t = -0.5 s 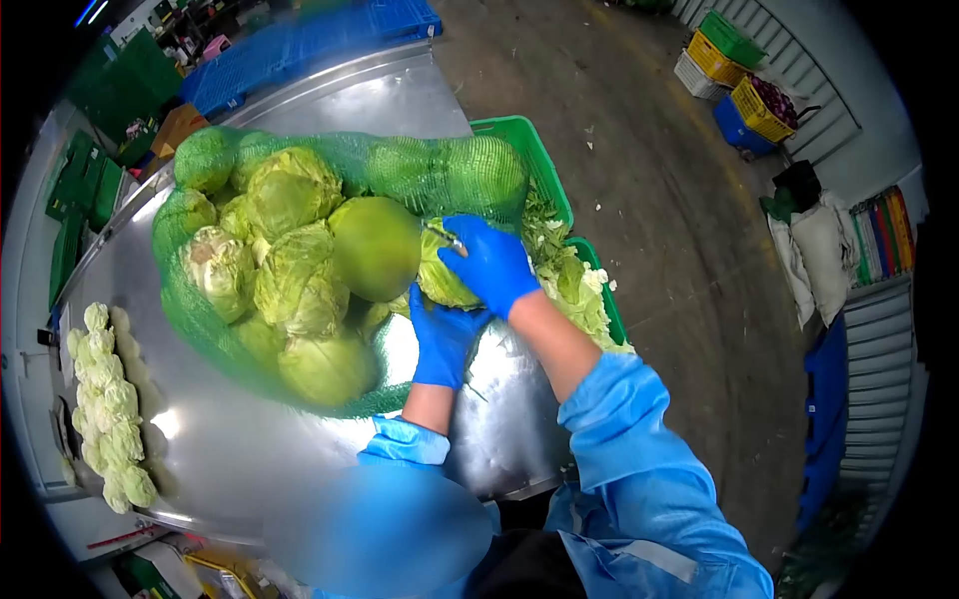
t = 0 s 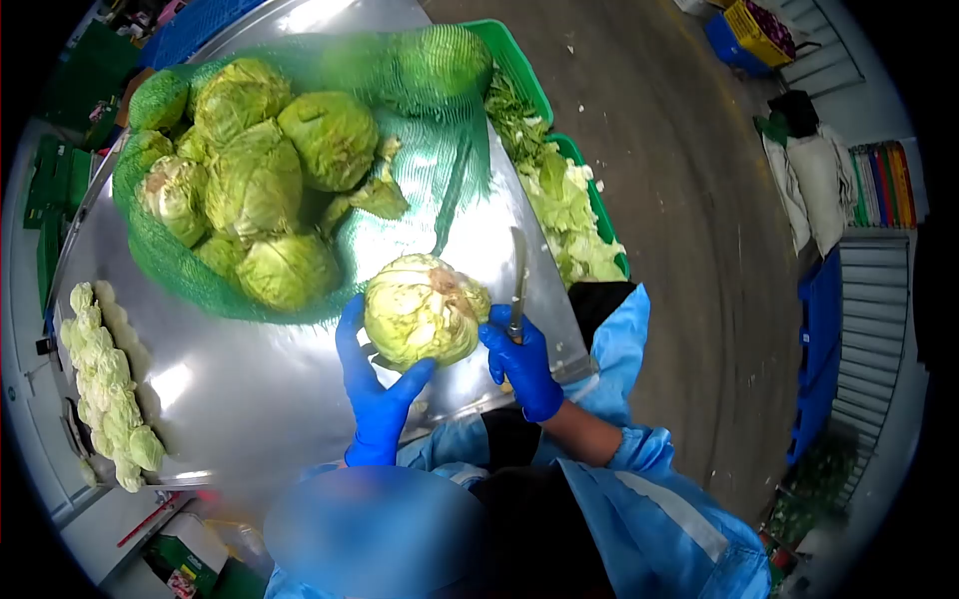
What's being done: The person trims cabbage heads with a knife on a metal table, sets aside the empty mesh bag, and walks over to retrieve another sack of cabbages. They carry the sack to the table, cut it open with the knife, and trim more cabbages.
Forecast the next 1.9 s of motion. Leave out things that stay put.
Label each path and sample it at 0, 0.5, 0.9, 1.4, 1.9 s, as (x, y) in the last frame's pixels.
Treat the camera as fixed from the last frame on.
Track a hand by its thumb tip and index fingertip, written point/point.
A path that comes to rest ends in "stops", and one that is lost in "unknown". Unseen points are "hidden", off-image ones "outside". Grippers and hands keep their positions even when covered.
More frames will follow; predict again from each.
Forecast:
pale green cabbage head: (424, 311) (453, 314) (455, 300) (457, 301) (478, 310)
small metal knife: (518, 288) (515, 340) (500, 317) (511, 330) (518, 317)
left hand: (428, 358)/(361, 300) (474, 342)/(415, 282) (474, 332)/(424, 267) (483, 337)/(438, 273) (506, 338)/(472, 280)
right hand: (480, 328)/(486, 312) (507, 345)/(515, 335) (499, 333)/(508, 325) (509, 344)/(512, 329) (518, 334)/(527, 327)

